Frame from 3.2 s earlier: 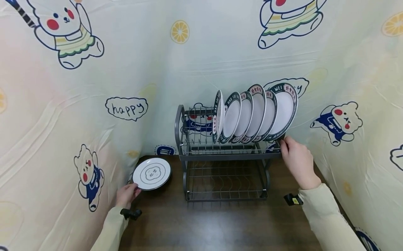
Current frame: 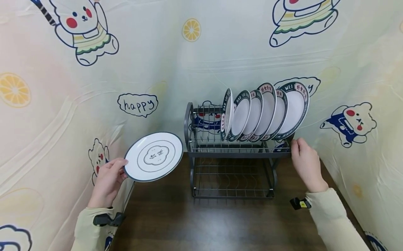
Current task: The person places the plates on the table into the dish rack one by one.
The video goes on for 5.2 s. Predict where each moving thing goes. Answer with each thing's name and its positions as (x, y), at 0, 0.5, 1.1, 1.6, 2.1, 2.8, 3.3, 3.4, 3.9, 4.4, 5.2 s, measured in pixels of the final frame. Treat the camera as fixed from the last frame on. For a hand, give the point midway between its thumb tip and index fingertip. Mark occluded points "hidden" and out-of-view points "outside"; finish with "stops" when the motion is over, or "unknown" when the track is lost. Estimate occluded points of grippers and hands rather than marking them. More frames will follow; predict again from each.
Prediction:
white plate with blue rim and central emblem: (154, 157) (159, 157) (170, 160) (189, 163) (205, 169) (218, 174) (219, 170) (219, 170) (223, 169) (227, 145) (221, 111)
left hand: (123, 160) (126, 159) (137, 159) (155, 160) (169, 162) (182, 164) (184, 160) (184, 159) (177, 141) (179, 131) (181, 131)
right hand: (289, 144) (289, 145) (282, 148) (247, 161) (237, 167) (243, 169) (243, 169) (244, 169) (247, 164) (251, 142) (239, 108)

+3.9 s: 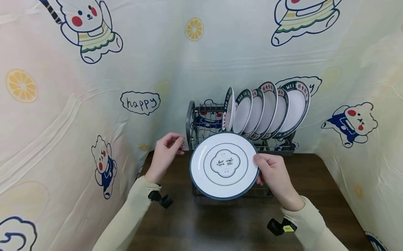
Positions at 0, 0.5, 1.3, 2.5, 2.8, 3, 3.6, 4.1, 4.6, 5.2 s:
white plate with blue rim and central emblem: (224, 166) (228, 143) (223, 109) (221, 107) (220, 110) (220, 112) (219, 113) (221, 113) stops
left hand: (179, 139) (181, 129) (182, 129) unknown
right hand: (248, 162) (252, 140) (241, 106) (222, 102) (219, 106) (218, 107) (216, 108) (216, 108) (218, 107) (234, 120)

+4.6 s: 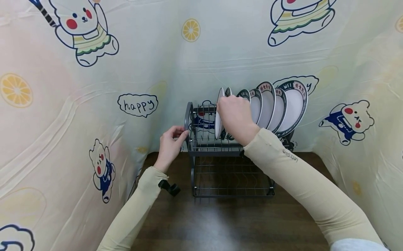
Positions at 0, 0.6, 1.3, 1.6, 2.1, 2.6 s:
right hand: (216, 108) (232, 120) (247, 145) (253, 157) (255, 174) (253, 182)

